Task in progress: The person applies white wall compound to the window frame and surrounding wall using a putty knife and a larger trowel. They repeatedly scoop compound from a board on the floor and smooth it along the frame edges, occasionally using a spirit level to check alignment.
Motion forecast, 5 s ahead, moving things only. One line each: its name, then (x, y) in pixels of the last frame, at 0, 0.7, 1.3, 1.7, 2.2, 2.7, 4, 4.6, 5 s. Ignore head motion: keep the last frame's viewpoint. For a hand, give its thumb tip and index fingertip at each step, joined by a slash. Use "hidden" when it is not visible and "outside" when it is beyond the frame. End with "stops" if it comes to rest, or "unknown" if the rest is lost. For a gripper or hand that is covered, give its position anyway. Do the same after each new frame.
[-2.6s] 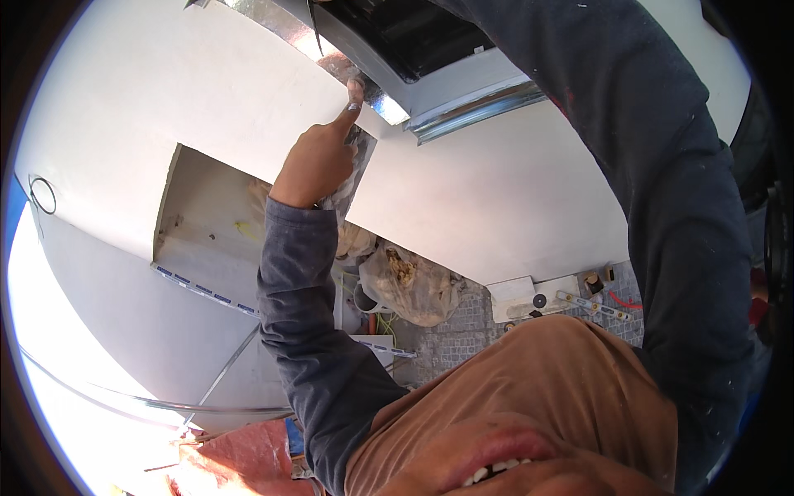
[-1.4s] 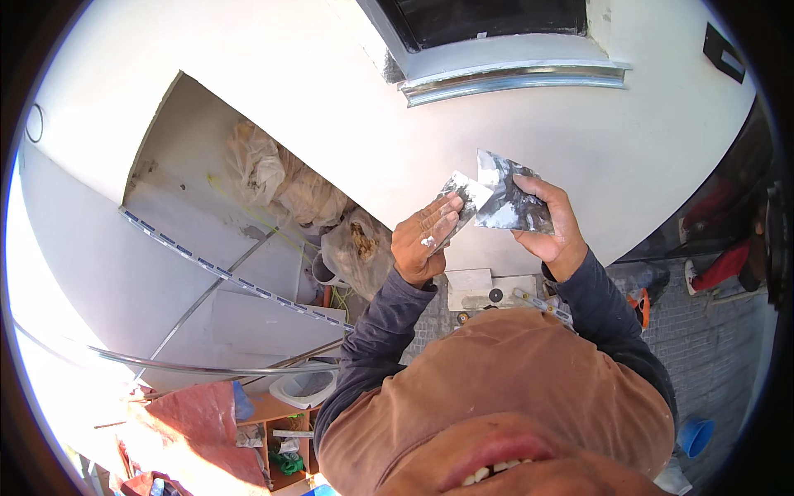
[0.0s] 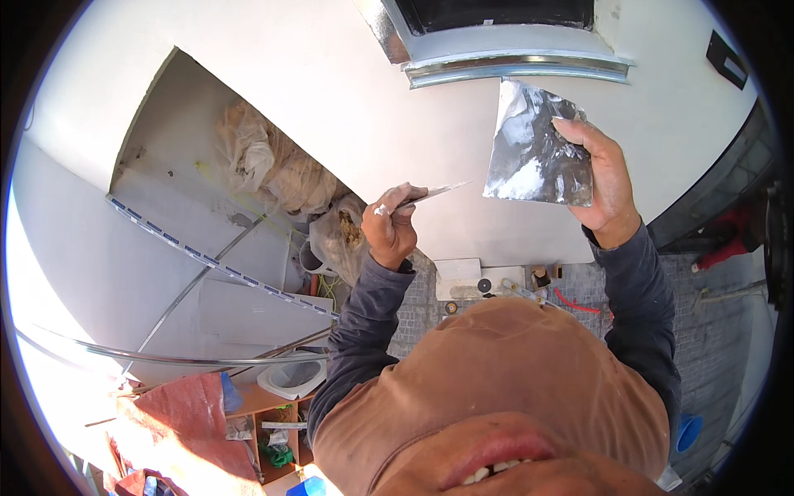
small flat metal putty scraper: (427, 195) (363, 111) stops
wide flat metal putty scraper: (537, 146) (430, 56) (394, 12) (427, 49) (408, 33) outside (421, 38) (414, 46) outside
left hand: (417, 204)/(409, 184) (368, 80)/(380, 38) stops
right hand: (561, 121)/(544, 115) (424, 30)/(423, 34) outside (424, 26)/(424, 31) (394, 7)/(397, 11) outside (423, 7)/(421, 14) (406, 22)/(402, 26) outside

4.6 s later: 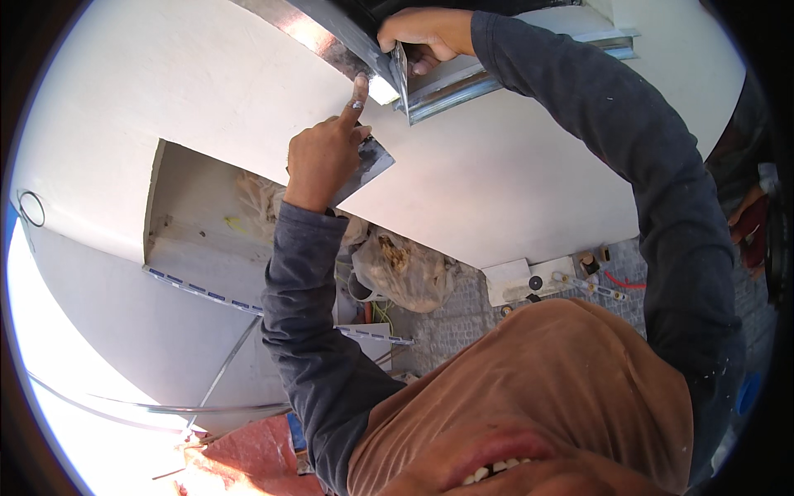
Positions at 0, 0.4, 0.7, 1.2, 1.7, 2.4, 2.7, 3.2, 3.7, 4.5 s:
small flat metal putty scraper: (366, 164) (366, 163) (366, 162) (416, 221) (422, 236) (429, 200) (376, 155) stops
wide flat metal putty scraper: (401, 74) (349, 24) outside (552, 152) (515, 209) (529, 103) (426, 71) (406, 77) (361, 48) (399, 77)
left hand: (363, 130)/(365, 78) (363, 131)/(366, 80) (362, 131)/(364, 79) (390, 202)/(396, 190) (394, 230)/(402, 211) (415, 192)/(393, 160) (365, 142)/(359, 81) (364, 137)/(368, 79) (363, 137)/(374, 82) (362, 140)/(376, 86)
right hand: (384, 51)/(381, 55) (338, 17)/(331, 3) outside (576, 158)/(548, 138) (533, 215)/(501, 207) (526, 54)/(511, 61) (412, 41)/(412, 48) (392, 54)/(393, 62) (334, 21)/(341, 27) (378, 51)/(377, 55)

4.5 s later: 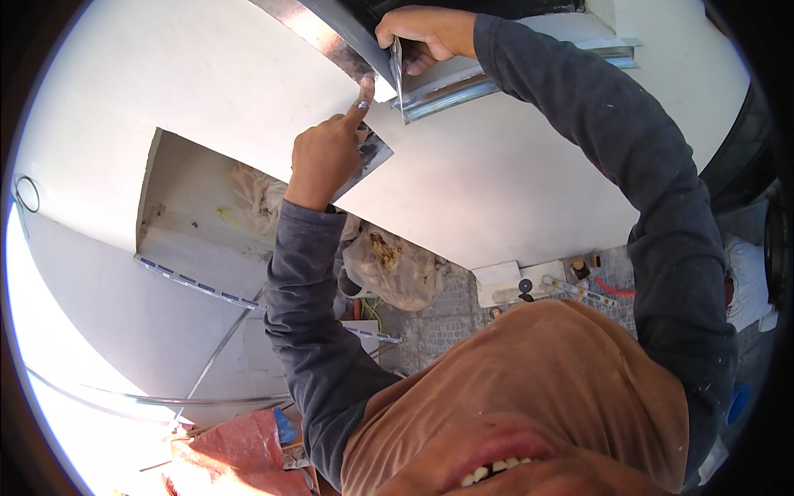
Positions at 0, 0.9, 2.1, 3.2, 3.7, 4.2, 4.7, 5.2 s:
small flat metal putty scraper: (367, 154) (357, 173) (556, 173) (350, 131) stops
wide flat metal putty scraper: (397, 72) (514, 43) (605, 267) (427, 72) (416, 75) (394, 88) (421, 71) (403, 56)
left hand: (356, 134)/(373, 80) (346, 158)/(340, 116) (529, 200)/(527, 161) (342, 126)/(332, 47) (342, 124)/(337, 50) (340, 119)/(338, 51) (343, 120)/(343, 48) (344, 120)/(350, 51)
right hand: (378, 44)/(376, 48) (541, 2)/outside (634, 259)/(618, 246) (419, 45)/(418, 47) (402, 49)/(399, 53) (376, 52)/(370, 61) (410, 38)/(420, 41) (379, 34)/(379, 37)

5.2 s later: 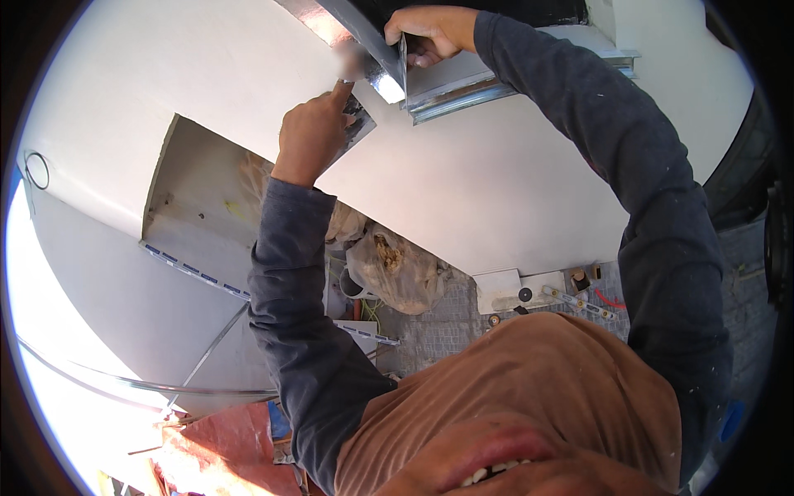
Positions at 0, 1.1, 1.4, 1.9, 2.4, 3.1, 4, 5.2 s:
small flat metal putty scraper: (352, 124) (426, 183) (361, 225) (401, 250) (346, 165) (336, 161) (405, 178) (353, 135)
wide flat metal putty scraper: (403, 64) (439, 233) (470, 119) (424, 75) (412, 65) (358, 12) (452, 203) (421, 79)
left hand: (347, 120)/(354, 58) (400, 189)/(415, 182) (343, 213)/(356, 202) (373, 237)/(385, 219) (341, 132)/(342, 67) (335, 115)/(347, 55) (379, 166)/(392, 149) (346, 123)/(335, 54)
right hand: (382, 44)/(383, 47) (469, 248)/(427, 229) (462, 100)/(458, 106) (406, 49)/(407, 48) (392, 39)/(395, 45) outside/(337, 1) (476, 216)/(440, 206) (415, 50)/(415, 53)

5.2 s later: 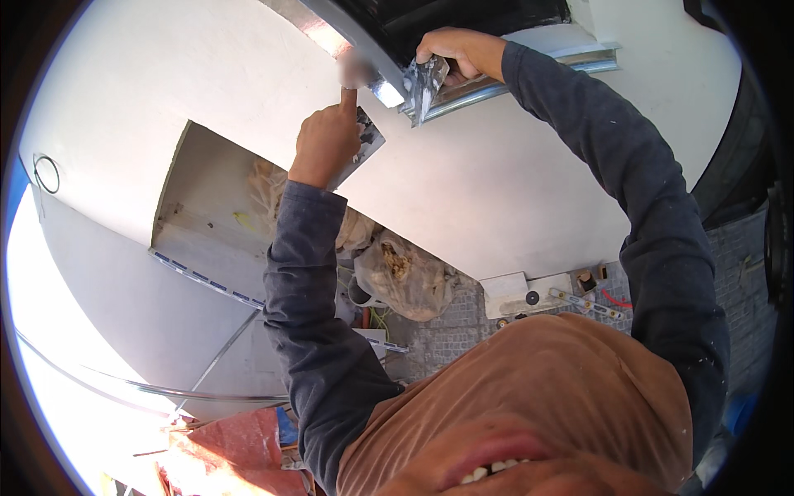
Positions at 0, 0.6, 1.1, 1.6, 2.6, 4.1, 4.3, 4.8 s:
small flat metal putty scraper: (362, 140) (362, 139) (364, 136) (363, 136) (360, 139) (436, 248) (405, 257) (363, 228)
wide flat metal putty scraper: (424, 87) (412, 86) (354, 29) (373, 46) (409, 80) (473, 230) (514, 220) (506, 185)
left hand: (355, 129)/(343, 64) (354, 127)/(350, 70) (355, 126)/(353, 70) (353, 127)/(353, 75) (353, 127)/(355, 72) (421, 237)/(435, 222) (374, 245)/(381, 226) (334, 255)/(333, 241)
right hand: (417, 59)/(418, 62) (397, 62)/(399, 66) (326, 11)/(330, 14) (355, 27)/(345, 24) (397, 58)/(396, 64) (495, 251)/(459, 250) (514, 203)/(499, 198) (515, 174)/(502, 161)

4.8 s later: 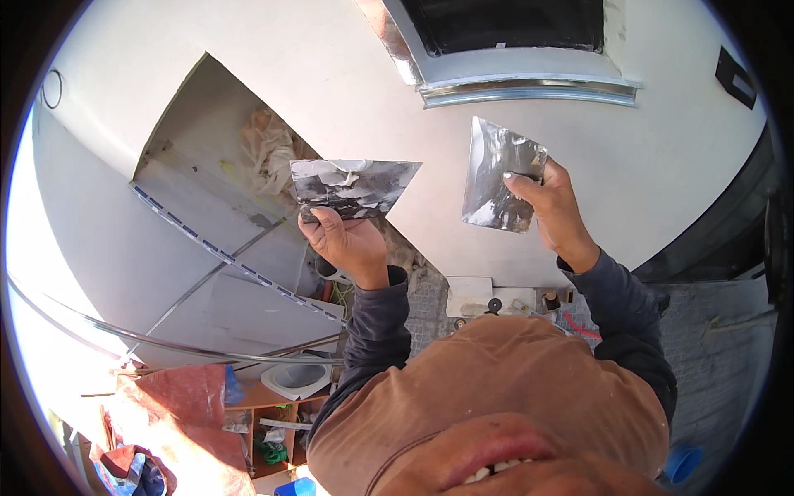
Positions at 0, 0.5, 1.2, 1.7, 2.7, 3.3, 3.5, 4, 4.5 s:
small flat metal putty scraper: (351, 188) (405, 225) (412, 236) (406, 189) (404, 205) (391, 250) (395, 258) (413, 254) (414, 245)
wide flat metal putty scraper: (502, 177) (423, 17) (430, 45) (476, 181) (506, 97) (472, 69) (467, 78) (463, 83) (477, 222)
left hand: (317, 209)/(319, 196) (371, 222)/(373, 214) (378, 232)/(383, 220) (385, 185)/(397, 178) (389, 194)/(397, 189) (375, 238)/(389, 238) (374, 245)/(387, 244) (392, 239)/(404, 232) (399, 234)/(413, 227)
right hand: (514, 168)/(503, 154) outside (446, 26)/(437, 19) (489, 180)/(476, 168) (522, 96)/(513, 82) (499, 42)/(494, 38) (497, 55)/(501, 49) (467, 74)/(485, 72) (496, 233)/(493, 201)

